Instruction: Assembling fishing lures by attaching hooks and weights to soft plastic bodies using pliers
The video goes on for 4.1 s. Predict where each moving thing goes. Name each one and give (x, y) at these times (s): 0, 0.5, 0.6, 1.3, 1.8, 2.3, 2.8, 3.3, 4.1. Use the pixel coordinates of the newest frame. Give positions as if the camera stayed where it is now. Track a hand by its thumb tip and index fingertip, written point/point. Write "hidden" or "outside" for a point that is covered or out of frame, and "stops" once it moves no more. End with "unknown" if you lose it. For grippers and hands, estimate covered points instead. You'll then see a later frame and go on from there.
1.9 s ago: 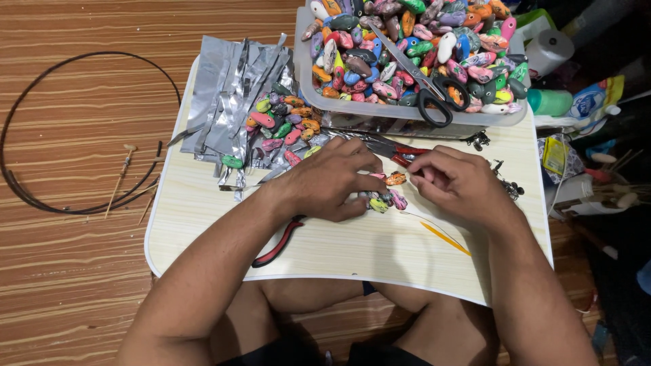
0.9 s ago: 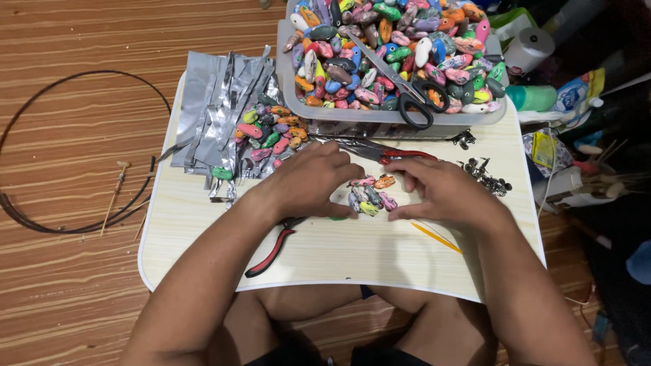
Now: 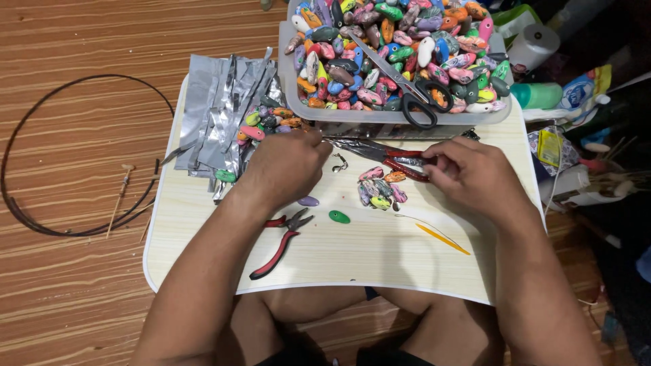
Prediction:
black weighted hook: (340, 163) (345, 163) (346, 164) (354, 165) (351, 167) (363, 162) (359, 156) (358, 162) (357, 171)
short thin pale line: (415, 218) (415, 218) (415, 218) (415, 218) (415, 218) (415, 218) (415, 218) (413, 201) (409, 175)
left hand: (319, 162)/(320, 154) (344, 164)/(340, 164) (350, 165)/(345, 160) (357, 146)/(356, 154) (358, 145)/(357, 153) (362, 157)/(363, 153) (361, 151)/(360, 134) (361, 152)/(356, 131) (360, 162)/(361, 140)
right hand: (429, 175)/(427, 160) (423, 213)/(417, 205) (422, 221)/(418, 212) (418, 229)/(425, 225) (419, 224)/(423, 222) (418, 224)/(419, 219) (408, 219)/(417, 217) (413, 220)/(415, 213) (464, 162)/(481, 160)

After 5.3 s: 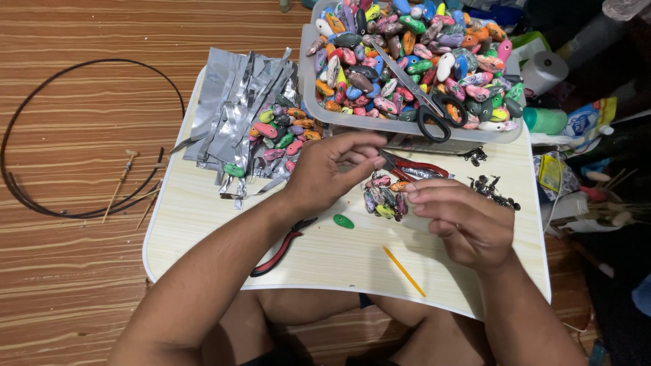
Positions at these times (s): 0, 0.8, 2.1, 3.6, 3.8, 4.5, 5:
thin yellow stick: (404, 271) (404, 271) (404, 271) (352, 142) (299, 104) hidden hidden
black weighted hook: (373, 175) (400, 186) hidden (360, 162) stops
short thin pale line: (403, 192) (405, 183) (390, 167) hidden hidden hidden hidden
left hand: (377, 164)/(382, 140) (395, 194)/(396, 173) (373, 173)/(370, 169) (325, 154)/(329, 155) (279, 119)/(279, 118) (268, 74)/(270, 60) (296, 85)/(297, 71)
right hand: (429, 224)/(415, 213) (411, 186)/(412, 177) (408, 172)/(403, 165) (434, 200)/(445, 200) (435, 201)/(440, 201) (451, 131)/(460, 126) (431, 126)/(444, 113)

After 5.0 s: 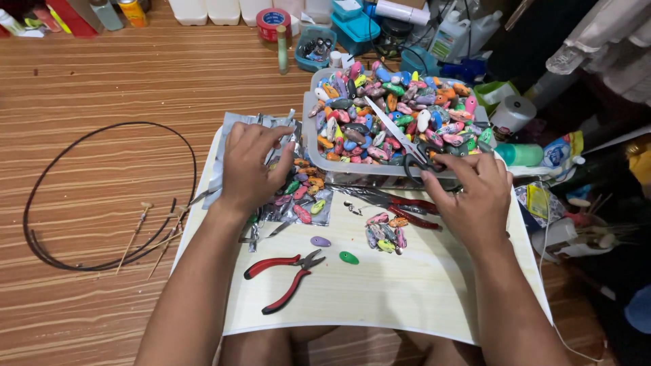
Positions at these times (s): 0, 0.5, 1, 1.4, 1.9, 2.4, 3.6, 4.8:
black-handled scissors: (405, 141) (412, 148) (435, 155) (441, 172) (433, 188) (431, 197) (397, 218) (408, 197)
purple soft lure body: (320, 241) (320, 241) (320, 241) (320, 241) hidden hidden hidden (333, 231)
left hand: (293, 141)/(293, 129) (315, 159)/(316, 146) (328, 214)/(331, 203) (339, 223)/(342, 212) (324, 254)/(330, 245) (339, 235)/(351, 233) (345, 213)/(347, 195) (352, 235)/(356, 217)
right hand: (427, 170)/(438, 158) (442, 176)/(451, 157) (461, 193)/(479, 181) (471, 214)/(453, 188) (424, 226)/(417, 217) (419, 244)/(413, 238) (386, 234)/(410, 202) (397, 237)/(400, 203)

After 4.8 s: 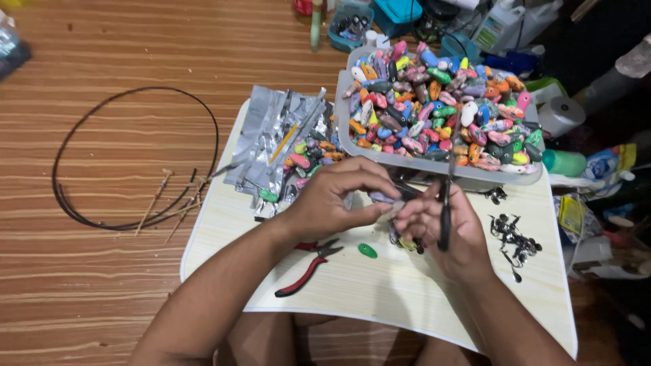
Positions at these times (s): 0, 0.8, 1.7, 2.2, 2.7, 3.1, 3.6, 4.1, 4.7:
black-handled scissors: (450, 178) (396, 202) (392, 202) (396, 203) (397, 203) (396, 204) (399, 205) (406, 202) (400, 194)
purple soft lure body: (381, 197) (359, 146) (360, 150) (356, 151) (356, 152) (351, 149) (356, 154) (351, 147) (382, 185)
left hand: (388, 211)/(394, 193) (351, 156)/(365, 132) (354, 162)/(363, 144) (350, 161)/(360, 140) (352, 163)/(360, 144) (349, 160)/(357, 138) (354, 164)/(361, 146) (347, 149)/(353, 133) (378, 189)/(380, 168)
right hand: (427, 220)/(430, 190) (413, 257)/(403, 269) (412, 260)/(406, 268) (419, 259)/(413, 268) (425, 259)/(416, 270) (424, 261)/(417, 270) (432, 259)/(420, 272) (437, 259)/(431, 266) (396, 233)/(431, 215)

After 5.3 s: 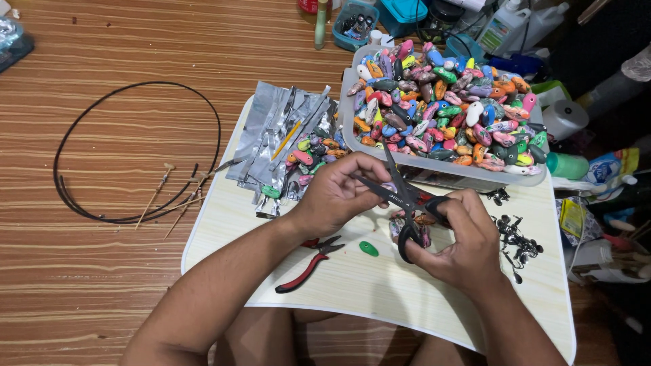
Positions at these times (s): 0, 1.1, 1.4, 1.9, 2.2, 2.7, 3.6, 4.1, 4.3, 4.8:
black-handled scissors: (405, 198) (401, 198) (401, 199) (400, 201) (398, 200) (425, 183) (415, 178) (414, 178) (421, 188) (399, 196)
purple soft lure body: (389, 188) (390, 190) (389, 187) (385, 189) (381, 194) (391, 183) (386, 182) (389, 184) (379, 167) (365, 146)
left hand: (385, 194)/(386, 174) (384, 199)/(384, 180) (384, 199)/(382, 179) (383, 198)/(371, 177) (382, 196)/(371, 175) (383, 185)/(389, 165) (388, 193)/(390, 169) (385, 189)/(388, 172) (381, 175)/(387, 154) (355, 143)/(368, 123)
right hand: (399, 232)/(432, 218) (401, 237)/(432, 228) (401, 236)/(435, 230) (398, 236)/(432, 233) (399, 236)/(432, 234) (420, 230)/(438, 223) (411, 226)/(430, 219) (410, 224)/(430, 219) (413, 232)/(429, 229) (430, 251)/(413, 253)

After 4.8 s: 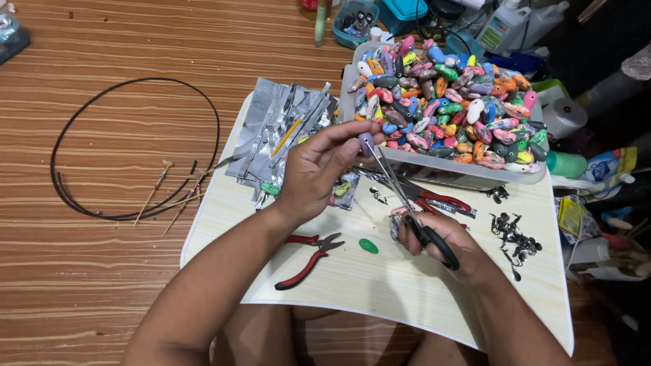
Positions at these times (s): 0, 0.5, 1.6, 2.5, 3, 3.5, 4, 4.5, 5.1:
black-handled scissors: (400, 194) (402, 196) (403, 199) (406, 198) (435, 194) (401, 194) (398, 196) (401, 202) (402, 203)
purple soft lure body: (366, 143) (366, 149) (361, 157) (365, 156) (352, 137) (381, 176) (385, 187) (386, 192) (388, 193)
left hand: (356, 140)/(369, 120) (358, 147)/(370, 135) (356, 156)/(362, 141) (359, 154)/(366, 143) (346, 137)/(352, 124) (378, 181)/(378, 160) (381, 193)/(381, 173) (381, 199)/(373, 186) (382, 199)/(369, 188)
right hand: (430, 248)/(413, 251) (436, 248)/(417, 252) (444, 251)/(424, 254) (452, 250)/(429, 254) (478, 246)/(448, 252) (397, 235)/(434, 214) (395, 233)/(433, 217) (397, 235)/(435, 221) (398, 236)/(435, 225)

